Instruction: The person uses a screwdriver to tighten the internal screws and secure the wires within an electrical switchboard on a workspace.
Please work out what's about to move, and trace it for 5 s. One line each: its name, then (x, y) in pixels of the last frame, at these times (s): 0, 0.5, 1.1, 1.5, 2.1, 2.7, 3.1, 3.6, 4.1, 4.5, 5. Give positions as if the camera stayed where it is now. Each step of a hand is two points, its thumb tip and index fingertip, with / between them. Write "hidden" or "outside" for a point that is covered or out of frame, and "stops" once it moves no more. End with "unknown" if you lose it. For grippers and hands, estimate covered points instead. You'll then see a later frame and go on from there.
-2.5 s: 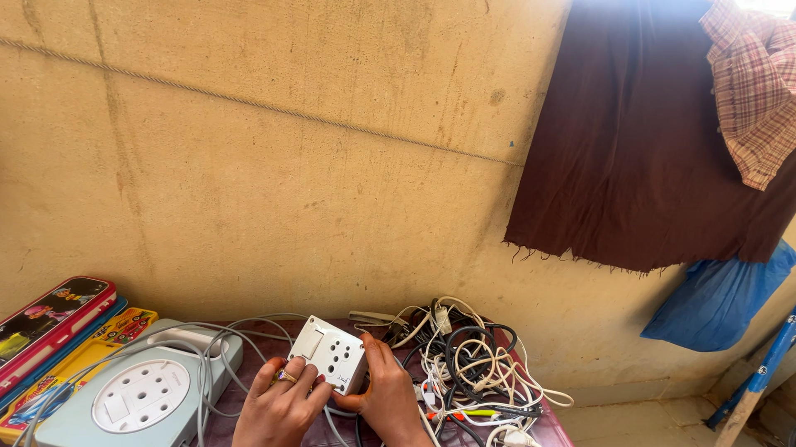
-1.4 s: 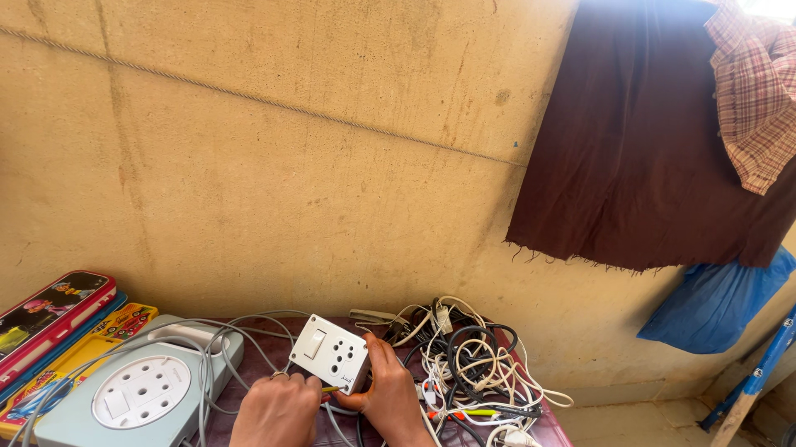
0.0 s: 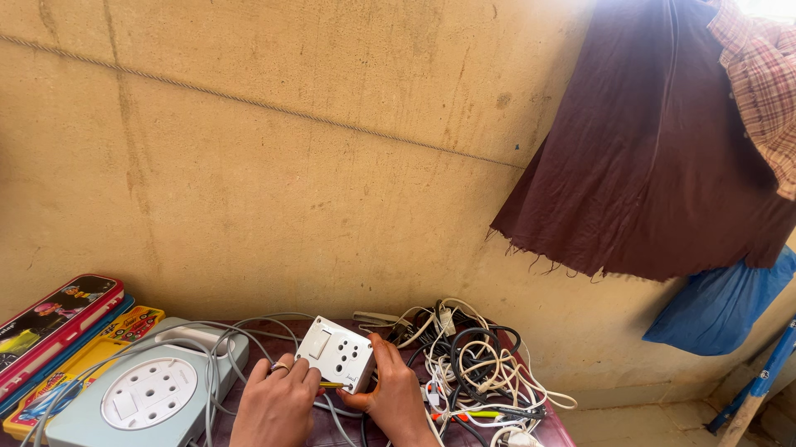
left hand: (297, 391)/(305, 388) (295, 384)/(315, 365) (303, 381)/(319, 370) (314, 385)/(322, 371) (302, 385)/(320, 366) (299, 385)/(317, 367) (303, 385)/(317, 368) (304, 388)/(315, 370) (305, 395)/(307, 388) (319, 410)/(317, 371) (305, 391)/(309, 384)

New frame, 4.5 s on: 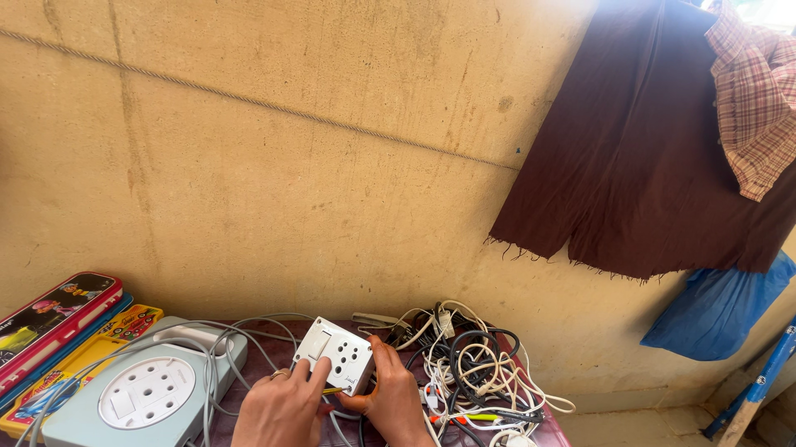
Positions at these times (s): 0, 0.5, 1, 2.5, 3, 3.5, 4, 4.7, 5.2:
yellow screwdriver: (326, 391) (325, 389) (322, 392) (308, 378) (305, 374) (308, 376) (308, 375) (306, 376) (301, 375)
left hand: (318, 412)/(317, 373) (304, 393)/(308, 386) (315, 410)/(307, 389) (299, 393)/(311, 376) (315, 383)/(321, 374) (294, 384)/(313, 369) (301, 380)/(311, 371) (305, 383)/(317, 373) (305, 379)/(306, 383)

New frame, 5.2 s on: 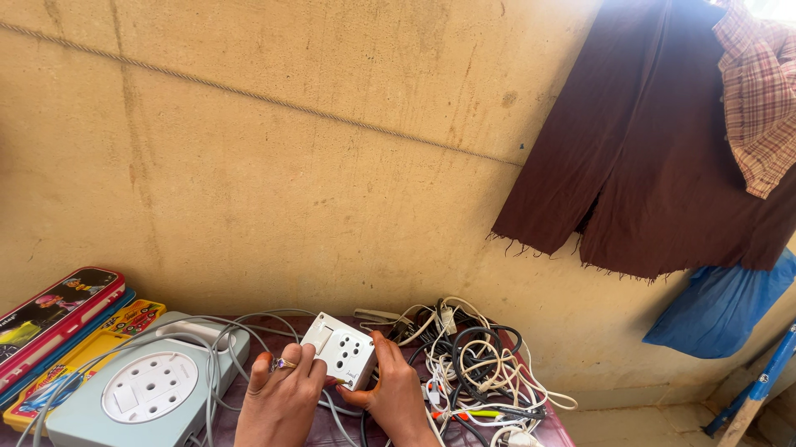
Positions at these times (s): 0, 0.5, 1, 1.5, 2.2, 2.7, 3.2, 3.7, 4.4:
yellow screwdriver: (302, 370) (305, 370) (310, 373) (316, 376) (259, 399) stops
left hand: (306, 375)/(307, 378) (312, 377)/(320, 368) (307, 378)/(311, 375) (296, 390)/(313, 360) (339, 400)/(342, 385) (336, 395)/(341, 384) (341, 395)/(342, 384) (339, 399)/(341, 384) (342, 397)/(340, 395)

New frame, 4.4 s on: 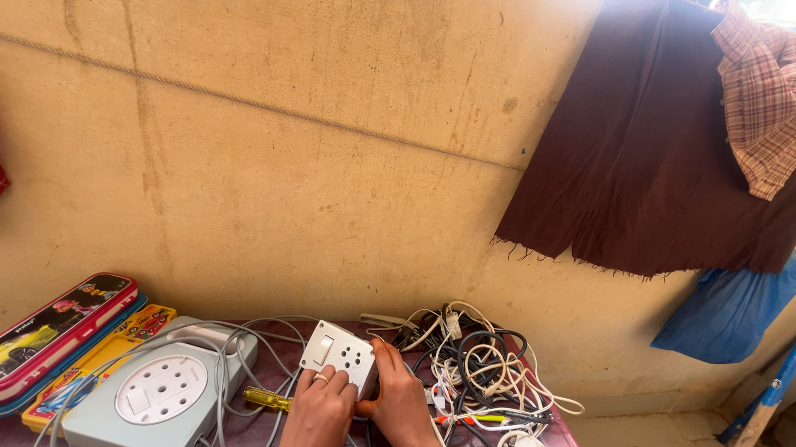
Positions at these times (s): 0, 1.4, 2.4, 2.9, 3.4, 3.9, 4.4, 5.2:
yellow screwdriver: (270, 400) (293, 386) (315, 378) (315, 378) (315, 377) (317, 378) (321, 380) (323, 380)
left hand: (349, 402)/(347, 400) (272, 386)/(277, 365) (319, 358)/(304, 368) (319, 358)/(302, 372) (317, 356)/(298, 371) (323, 357)/(297, 377) (333, 360)/(319, 352) (335, 370)/(306, 379)

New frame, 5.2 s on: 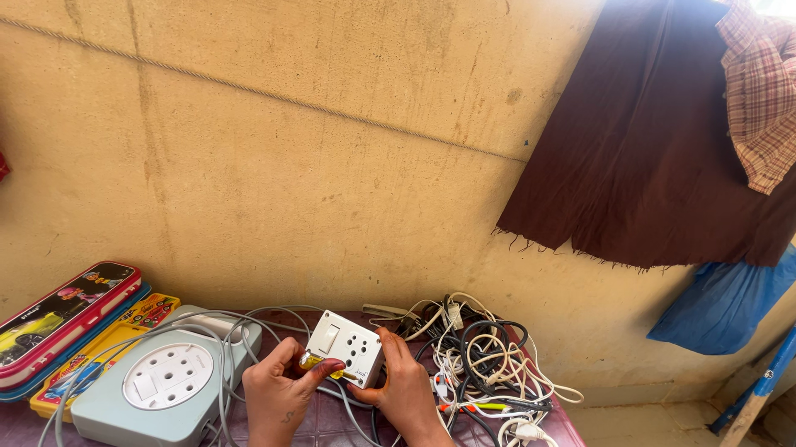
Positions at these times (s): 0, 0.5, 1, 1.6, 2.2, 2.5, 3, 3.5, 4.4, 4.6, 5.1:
yellow screwdriver: (326, 369) (327, 371) (326, 398) (311, 383) (316, 359) (318, 361) (315, 361) (319, 363) (321, 361) stops
left hand: (337, 360)/(308, 369) (340, 356)/(327, 346) (345, 365)/(325, 356) (313, 346)/(293, 363) (296, 340)/(301, 334) (300, 345)/(304, 336) (296, 356)/(305, 330) (305, 359)/(315, 331) (306, 358)/(315, 331) (309, 359)/(318, 332) (321, 361)/(319, 340)

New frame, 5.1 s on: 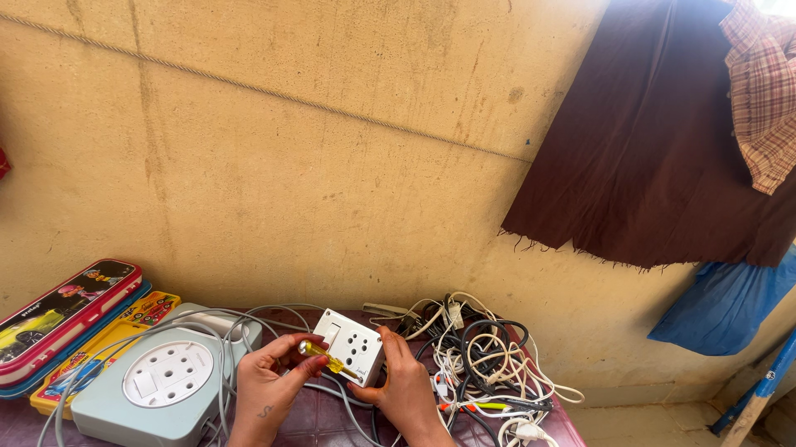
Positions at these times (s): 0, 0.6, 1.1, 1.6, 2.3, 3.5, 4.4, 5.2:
yellow screwdriver: (327, 359) (325, 369) (285, 377) (277, 417) stops
left hand: (322, 359)/(320, 338) (338, 363)/(306, 370) (277, 332)/(284, 341) (354, 388)/(354, 376) (354, 394)/(350, 381) (351, 385)/(346, 388) (354, 387)/(348, 369) (352, 385)/(347, 380)

